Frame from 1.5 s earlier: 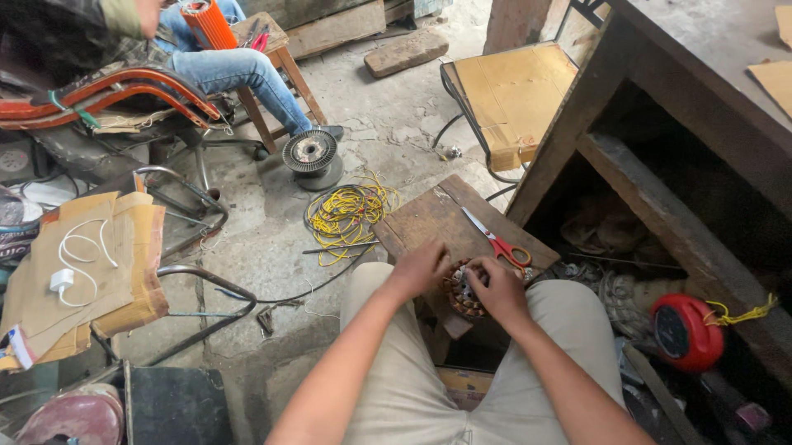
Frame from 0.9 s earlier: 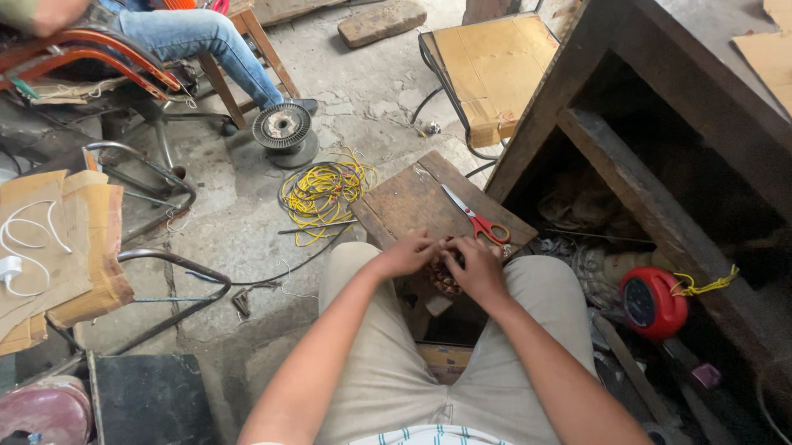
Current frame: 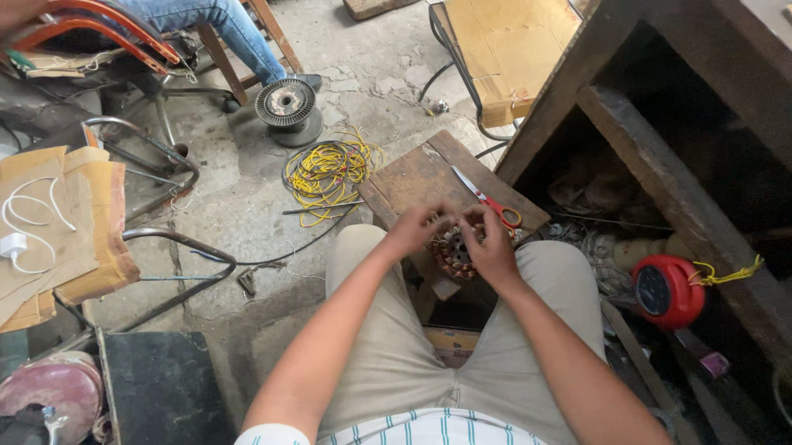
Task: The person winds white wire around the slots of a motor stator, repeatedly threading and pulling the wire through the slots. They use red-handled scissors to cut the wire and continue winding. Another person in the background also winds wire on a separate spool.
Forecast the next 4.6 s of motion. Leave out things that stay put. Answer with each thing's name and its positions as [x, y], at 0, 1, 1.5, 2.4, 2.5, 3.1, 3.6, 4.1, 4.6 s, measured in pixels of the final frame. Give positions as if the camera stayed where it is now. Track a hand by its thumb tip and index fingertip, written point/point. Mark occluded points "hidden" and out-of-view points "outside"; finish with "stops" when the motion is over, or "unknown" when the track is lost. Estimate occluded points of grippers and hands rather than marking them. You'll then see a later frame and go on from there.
white wire: [445, 220] [445, 180] [389, 208] [426, 236] [421, 230] [401, 199] [418, 199] [429, 178] [424, 172]
left hand: [452, 221]/[452, 216] [402, 182]/[402, 161] [333, 170]/[304, 149] [426, 225]/[430, 203] [413, 213]/[414, 185] [373, 210]/[360, 196] [412, 124]/[418, 107] [449, 240]/[456, 216] [437, 205]/[431, 213]
right hand: [461, 223]/[466, 214] [542, 209]/[502, 214] [512, 206]/[516, 186] [447, 236]/[450, 231] [459, 230]/[462, 224] [448, 242]/[456, 239] [459, 237]/[463, 233] [466, 221]/[471, 218] [453, 244]/[454, 231]

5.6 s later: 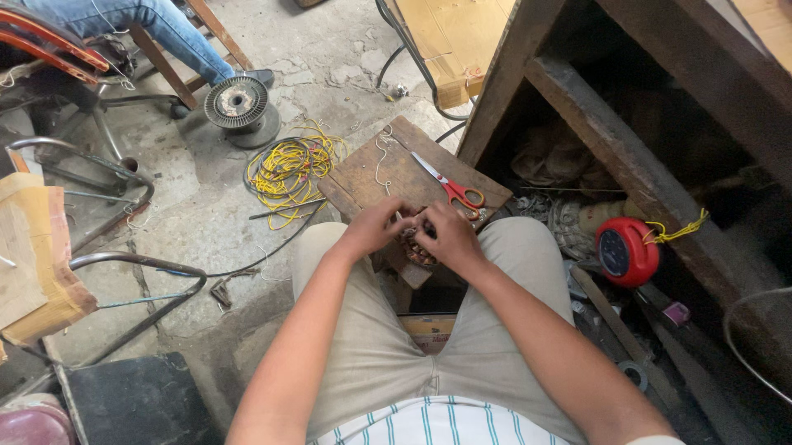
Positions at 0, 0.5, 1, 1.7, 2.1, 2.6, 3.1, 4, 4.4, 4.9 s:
white wire: [380, 167] [381, 170] [400, 191] [365, 215] [366, 215] [365, 218] [373, 227] [395, 209] [390, 192] [412, 229]
left hand: [413, 223]/[409, 212] [408, 207]/[408, 214] [383, 182]/[386, 195] [331, 178]/[329, 175] [324, 186]/[303, 171] [328, 170]/[321, 167] [363, 182]/[357, 162] [375, 174]/[378, 209] [352, 179]/[361, 193] [384, 230]/[386, 220]
right hand: [418, 231]/[424, 224] [424, 209]/[424, 205] [458, 190]/[439, 210] [421, 228]/[423, 222] [415, 235]/[419, 233] [421, 224]/[424, 217] [419, 234]/[424, 231] [440, 205]/[423, 225] [431, 205]/[420, 202] [460, 191]/[448, 187]

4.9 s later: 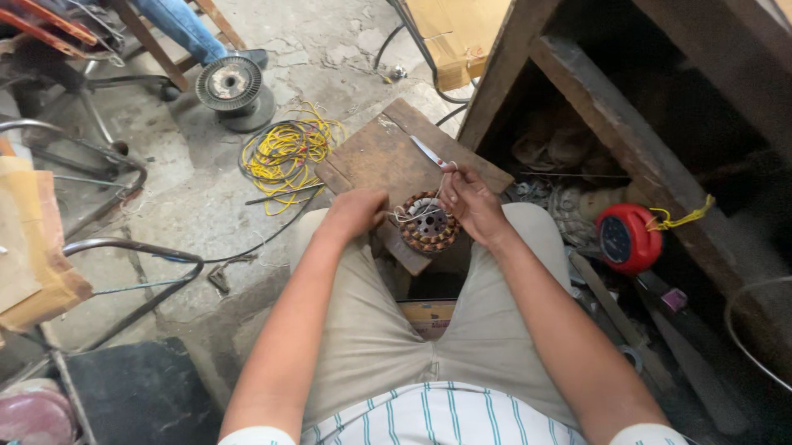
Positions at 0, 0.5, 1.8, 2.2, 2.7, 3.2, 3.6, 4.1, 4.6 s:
white wire: [408, 215] [376, 214] [351, 194] [393, 210] [404, 213] hidden hidden hidden hidden
left hand: [380, 216]/[381, 206] [309, 161]/[320, 132] [286, 157]/[240, 143] [389, 199]/[393, 189] [396, 208]/[405, 196] [401, 212]/[406, 211] [404, 207]/[403, 199] [404, 206]/[403, 197] [410, 205]/[414, 185]
right hand: [457, 175]/[445, 172] [455, 173]/[443, 174] [430, 205]/[429, 197] [418, 218]/[422, 212] [413, 218]/[420, 216] [420, 210]/[423, 203] [415, 215]/[424, 209] [413, 210]/[421, 207] [417, 201]/[420, 196]

